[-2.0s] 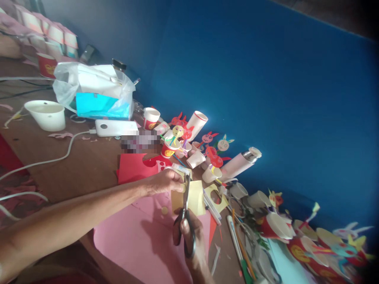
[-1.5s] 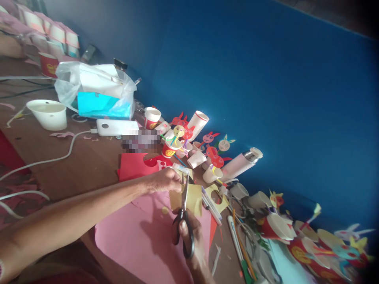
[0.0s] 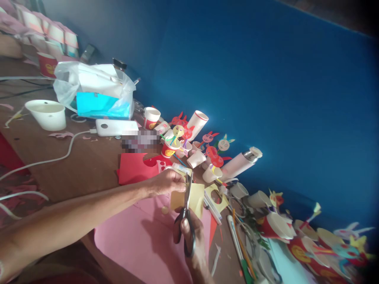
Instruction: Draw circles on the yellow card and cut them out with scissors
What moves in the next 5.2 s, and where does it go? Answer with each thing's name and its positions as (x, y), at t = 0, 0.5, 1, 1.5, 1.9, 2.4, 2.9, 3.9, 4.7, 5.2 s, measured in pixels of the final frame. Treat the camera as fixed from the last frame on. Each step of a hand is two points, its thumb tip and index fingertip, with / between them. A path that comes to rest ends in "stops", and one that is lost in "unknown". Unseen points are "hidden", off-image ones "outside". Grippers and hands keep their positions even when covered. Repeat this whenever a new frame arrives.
yellow card: (189, 197) (189, 198) (187, 198) (186, 198) (183, 198) (184, 199) (188, 197) (184, 197) (183, 197) (179, 198)

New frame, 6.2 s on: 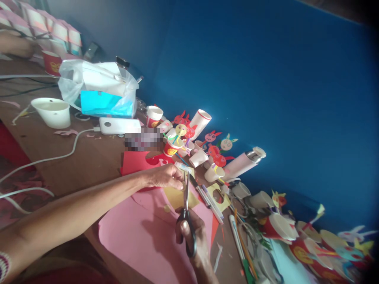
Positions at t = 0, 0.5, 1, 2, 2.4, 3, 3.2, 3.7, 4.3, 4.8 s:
black-handled scissors: (186, 211) (186, 211) (187, 211) (213, 208) (216, 209) (194, 209) stops
yellow card: (181, 198) (180, 199) (179, 200) (174, 212) stops
small yellow paper circle: hidden hidden hidden hidden (197, 203) (189, 185) (189, 188) stops
left hand: (182, 189)/(179, 189) (182, 189)/(180, 191) (182, 189)/(180, 191) (193, 189)/(193, 193) (200, 207)/(195, 209) (189, 189)/(188, 189) stops
right hand: (182, 226)/(176, 214) (182, 221)/(176, 214) (182, 221)/(177, 214) (197, 209)/(199, 210) (200, 208)/(201, 206) (189, 216)/(184, 209) (188, 217)/(183, 209) stops

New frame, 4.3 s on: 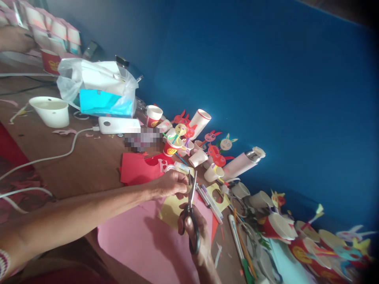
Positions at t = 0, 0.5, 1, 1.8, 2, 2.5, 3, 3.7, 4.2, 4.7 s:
black-handled scissors: (191, 208) (190, 209) (189, 209) (185, 212) (184, 212) (186, 215) (187, 217) (208, 218) (219, 219) (219, 232)
small yellow paper circle: (188, 189) (188, 188) (187, 188) (180, 188) (179, 188) (178, 184) (177, 183) (181, 179) hidden hidden
left hand: (190, 191)/(187, 190) (189, 191)/(187, 190) (185, 191)/(186, 192) (179, 192)/(179, 195) (179, 191)/(177, 196) (178, 193)/(175, 196) (178, 194)/(175, 196) (184, 175)/(184, 182) (185, 174)/(183, 181) (184, 173)/(183, 176)
right hand: (186, 217)/(181, 210) (186, 217)/(180, 210) (185, 219)/(180, 212) (181, 224)/(178, 216) (182, 226)/(179, 216) (183, 228)/(178, 219) (185, 225)/(180, 219) unknown

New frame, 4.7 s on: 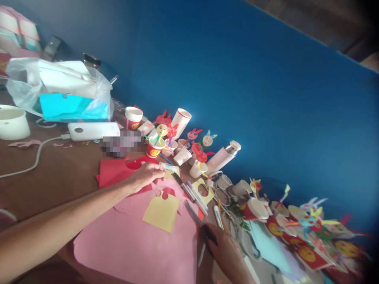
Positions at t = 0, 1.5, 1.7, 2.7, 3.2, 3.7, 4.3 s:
black-handled scissors: (203, 224) (190, 235) stops
yellow card: (162, 211) (180, 200) (164, 203) (186, 194) (161, 200) (197, 206) hidden
left hand: (166, 173)/(166, 176) (164, 178)/(162, 181) (162, 176)/(161, 176) (160, 165)/(156, 166) (158, 172)/(157, 174) (158, 175)/(158, 175) (159, 178)/(159, 178)
right hand: (213, 241)/(205, 225) (187, 196)/(189, 193) (179, 194)/(179, 191) (194, 189)/(194, 188) (174, 194)/(170, 193) (205, 199)/(205, 201) unknown

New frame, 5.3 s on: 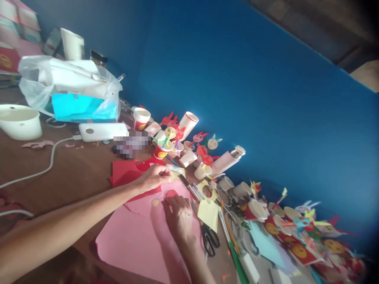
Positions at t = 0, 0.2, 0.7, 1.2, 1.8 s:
small yellow paper circle: hidden hidden hidden (172, 195) (171, 211)
red paper circle: (172, 196) (172, 198) (172, 210) (167, 216) (167, 216)
left hand: (172, 179)/(168, 180) (172, 180)/(168, 182) (171, 181)/(169, 182) (173, 196)/(172, 195) (172, 211)/(170, 212)
right hand: (168, 201)/(166, 204) (177, 207)/(174, 203) (178, 217)/(175, 218) (181, 213)/(176, 215) (177, 211)/(174, 216)

